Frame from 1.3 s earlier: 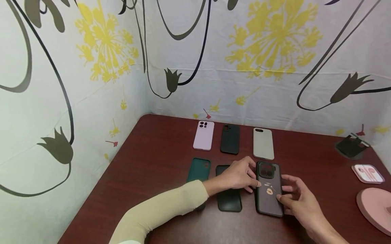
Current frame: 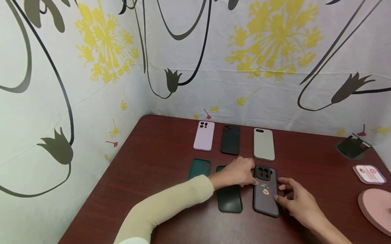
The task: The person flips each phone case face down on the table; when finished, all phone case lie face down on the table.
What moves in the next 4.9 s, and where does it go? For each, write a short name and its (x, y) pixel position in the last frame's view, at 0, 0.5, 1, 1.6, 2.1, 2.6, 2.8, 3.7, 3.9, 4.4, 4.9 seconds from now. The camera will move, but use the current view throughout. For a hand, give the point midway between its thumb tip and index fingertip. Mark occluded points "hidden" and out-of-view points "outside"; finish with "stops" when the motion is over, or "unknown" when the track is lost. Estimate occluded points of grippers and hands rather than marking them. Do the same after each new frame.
left hand: (258, 181) (251, 169) (226, 160) (226, 169) (227, 167) (231, 168) (230, 169) (235, 173) (236, 175) (237, 176) (234, 173)
right hand: (279, 186) (275, 179) (254, 176) (246, 180) (247, 178) (248, 177) (249, 176) (250, 173) (249, 174) (246, 175) (242, 174)

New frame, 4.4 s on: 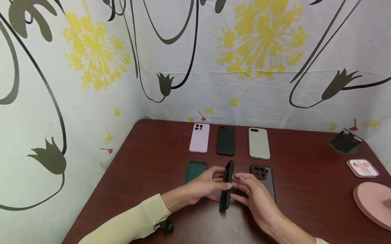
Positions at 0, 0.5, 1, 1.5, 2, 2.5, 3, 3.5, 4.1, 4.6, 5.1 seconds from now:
plain black phone case: (227, 186) (223, 186) (218, 186) (218, 185) (221, 185) (223, 185) (225, 183) (225, 183) (225, 183) stops
left hand: (232, 176) (229, 173) (220, 171) (216, 170) (216, 172) (219, 173) (221, 171) (222, 171) (223, 174) (224, 175) (204, 164)
right hand: (241, 175) (237, 174) (232, 175) (235, 175) (238, 177) (238, 177) (240, 175) (238, 177) (238, 179) (230, 177) (212, 180)

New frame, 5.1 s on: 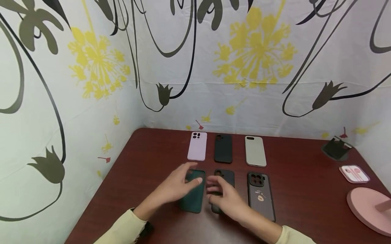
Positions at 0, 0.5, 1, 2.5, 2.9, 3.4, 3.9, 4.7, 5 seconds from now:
left hand: (203, 171) (194, 173) (196, 173) (197, 173) (195, 173) (189, 174) (186, 172) (185, 175) (186, 177)
right hand: (210, 186) (205, 186) (205, 185) (205, 177) (202, 178) (200, 180) (205, 180) (200, 184) (200, 185)

